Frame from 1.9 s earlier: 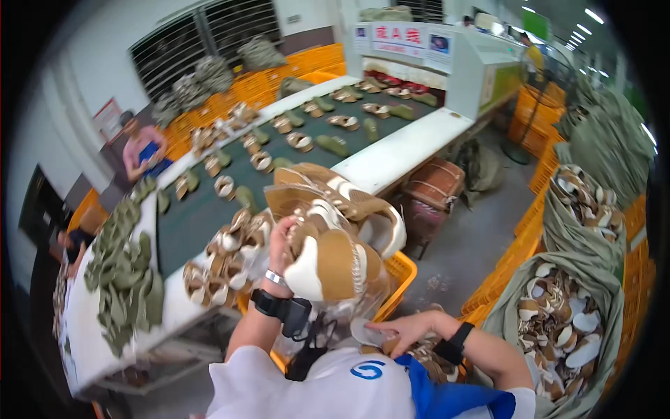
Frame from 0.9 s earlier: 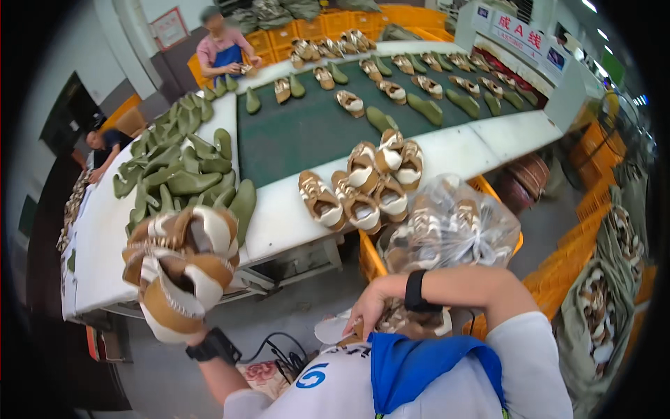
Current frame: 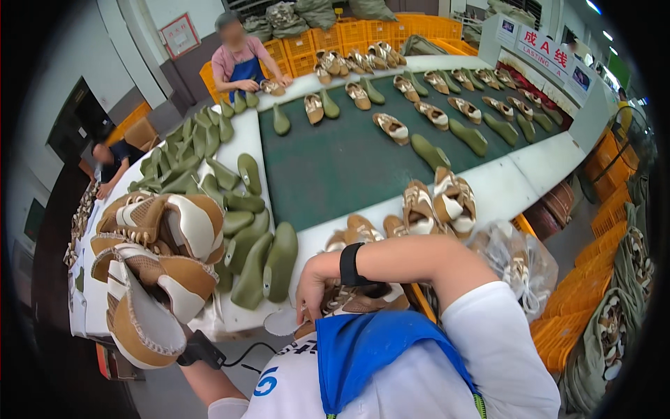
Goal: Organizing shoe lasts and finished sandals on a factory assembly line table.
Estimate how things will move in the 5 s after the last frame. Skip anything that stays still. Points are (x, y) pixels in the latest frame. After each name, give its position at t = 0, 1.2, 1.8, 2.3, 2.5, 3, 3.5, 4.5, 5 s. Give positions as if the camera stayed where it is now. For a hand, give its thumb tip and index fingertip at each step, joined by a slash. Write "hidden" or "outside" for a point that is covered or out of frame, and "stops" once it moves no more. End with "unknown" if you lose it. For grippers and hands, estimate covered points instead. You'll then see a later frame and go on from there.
bunch of tan and white shoe uppers: (157, 267) (220, 136) (234, 134) (234, 134) (234, 134) (234, 134) (234, 134) hidden hidden
small stack of tan and white shoe uppers: (358, 297) hidden (336, 283) (336, 242) (334, 208) (381, 240) (390, 242) hidden hidden
tan and white shoe upper: hidden hidden hidden (327, 276) (324, 267) (334, 267) (338, 244) hidden hidden
green shoe last: (280, 260) (280, 260) (280, 260) (280, 260) (280, 260) (280, 260) (280, 260) (280, 260) (280, 244)
left hand: (151, 292)/(153, 279) (237, 148)/(224, 134) (267, 313)/(270, 301) (289, 271)/(295, 259) (286, 270)/(294, 255) (296, 258)/(312, 247) (313, 217)/(323, 214) (258, 280)/(249, 266) (265, 309)/(247, 277)
right hand: (320, 327)/(303, 325) (308, 260)/(304, 273) (297, 300)/(288, 298) (302, 230)/(297, 218) (319, 185)/(320, 175) (365, 210)/(377, 203) (391, 208)/(401, 181) (306, 256)/(297, 244) (271, 257)/(280, 256)

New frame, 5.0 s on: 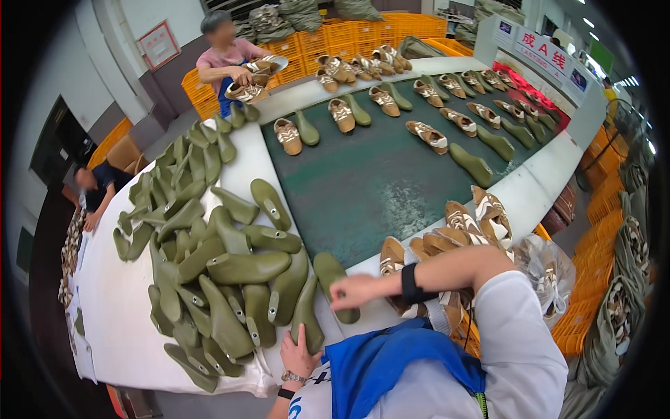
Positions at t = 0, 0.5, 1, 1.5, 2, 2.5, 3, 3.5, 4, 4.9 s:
tan and white shoe upper: hidden (430, 282) (430, 282) (430, 282) (426, 284) (418, 254) (314, 180) (324, 183) (327, 176) (327, 176)
tan and white shoe upper: hidden hidden hidden (476, 243) (478, 237) (463, 212) (397, 166) (384, 154) (386, 147) (386, 147)
green shoe last: (335, 285) (406, 172) (415, 170) (426, 165) stops
green shoe last: (306, 312) (342, 219) (348, 175) (351, 188) (351, 188) (351, 188) (351, 188) (351, 188) (355, 187) (358, 179)
green shoe last: (288, 285) (288, 285) (288, 285) (288, 285) (288, 285) (288, 285) (288, 285) (288, 285) (288, 285) (306, 286)
left hand: (318, 352)/(296, 324) (329, 226)/(330, 222) (359, 210)/(353, 197) (372, 244)/(372, 224) (426, 317)/(458, 299) (410, 284)/(421, 231) (323, 202)/(322, 173) (334, 201)/(328, 182) (300, 304)/(296, 281) (318, 313)/(297, 307)
right hand: (333, 305)/(338, 300) (413, 175)/(411, 175) (435, 190)/(427, 185) (476, 202)/(472, 191) (496, 262)/(496, 253) (498, 221)/(490, 206) (399, 171)/(394, 163) (384, 183)/(378, 169) (367, 195)/(358, 182) (444, 325)/(429, 307)

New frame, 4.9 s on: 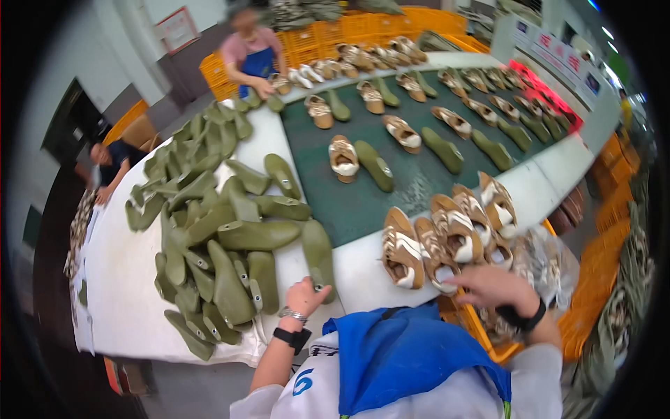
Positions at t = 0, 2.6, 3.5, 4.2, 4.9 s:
green shoe last: (318, 258) (354, 191) stops
left hand: (328, 286)/(307, 279) (316, 189)/(307, 175) (300, 182)/(290, 165) (353, 241)/(360, 222) (365, 277)/(368, 250)
right hand: (456, 301)/(442, 281) (386, 295)/(391, 286) (387, 291)/(386, 282) (380, 291)/(383, 280) (390, 295)/(392, 286)

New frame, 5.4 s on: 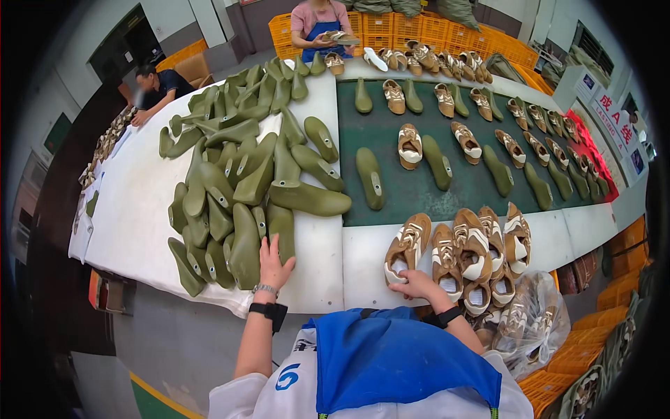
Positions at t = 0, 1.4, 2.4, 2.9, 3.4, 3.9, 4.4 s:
green shoe last: (370, 178) (370, 178) (370, 178) (370, 178) (370, 178) (387, 175) (391, 174)
green shoe last: (281, 230) hidden (327, 238) (324, 244) stops
tan and white shoe upper: (407, 249) (397, 246) (396, 249) (398, 246) (365, 153) (362, 145) (362, 145)
left hand: (291, 260)/(275, 235) (328, 248)/(323, 231) (345, 265)/(337, 243) (295, 279)/(287, 262) (312, 314)/(296, 272) (303, 306)/(297, 275) (288, 192)/(285, 178)
right hand: (392, 287)/(399, 280) (383, 289)/(388, 283) (396, 290)/(401, 280) (408, 275)/(409, 261) (370, 166)/(369, 158) (362, 191)/(360, 185) (360, 207)/(354, 197)

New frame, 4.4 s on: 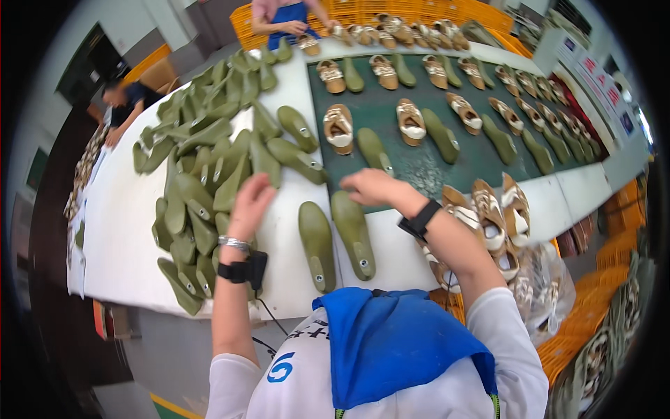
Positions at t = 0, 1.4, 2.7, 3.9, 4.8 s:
tan and white shoe upper: hidden (431, 247) (410, 233) (409, 238) (409, 241)
tan and white shoe upper: hidden (463, 245) (442, 246) stops
tan and white shoe upper: hidden (494, 223) (494, 223) (464, 260) (466, 259)
left hand: (274, 192)/(268, 177) (414, 283)/(432, 267) (418, 280)/(429, 259) (402, 289)/(415, 267) (348, 275)/(354, 249)
right hand: (353, 198)/(345, 188) (468, 267)/(471, 255) (501, 218)/(509, 208) (463, 286)/(462, 281) (496, 287)/(502, 273)

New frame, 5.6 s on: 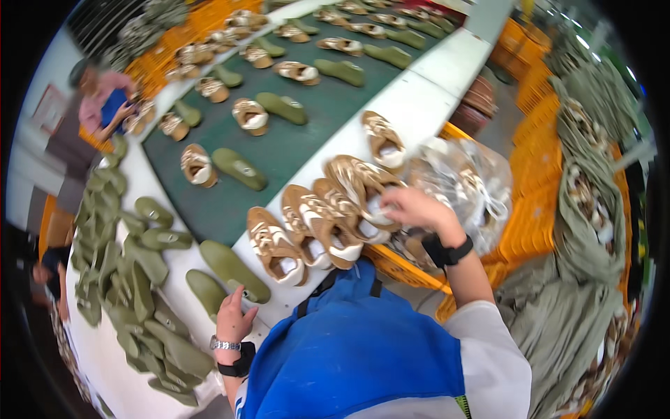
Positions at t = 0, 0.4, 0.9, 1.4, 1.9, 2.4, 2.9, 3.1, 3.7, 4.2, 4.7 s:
green shoe last: (234, 270) (234, 270) (234, 270) (234, 270) (234, 270) (227, 273) (226, 274) (223, 276) (217, 282) stops
green shoe last: hidden (177, 348) (177, 348) (176, 339) (194, 343) (193, 310) (189, 301) stops
left hand: (255, 311)/(241, 288) (238, 324)/(215, 307) (238, 328)/(210, 310) (207, 349)/(179, 344) (210, 351)/(191, 343) (208, 309)/(191, 299) (240, 325)/(219, 294) (240, 326)/(218, 295) unknown
right hand: (387, 214)/(381, 204) (325, 239)/(315, 229) (234, 318)/(218, 295) (230, 322)/(215, 297) (232, 318)/(217, 297) (228, 293)/(213, 270) (238, 300)/(230, 270) (236, 301)/(229, 272) (238, 300)/(230, 272) (231, 298)/(232, 277) (171, 271)/(168, 258)

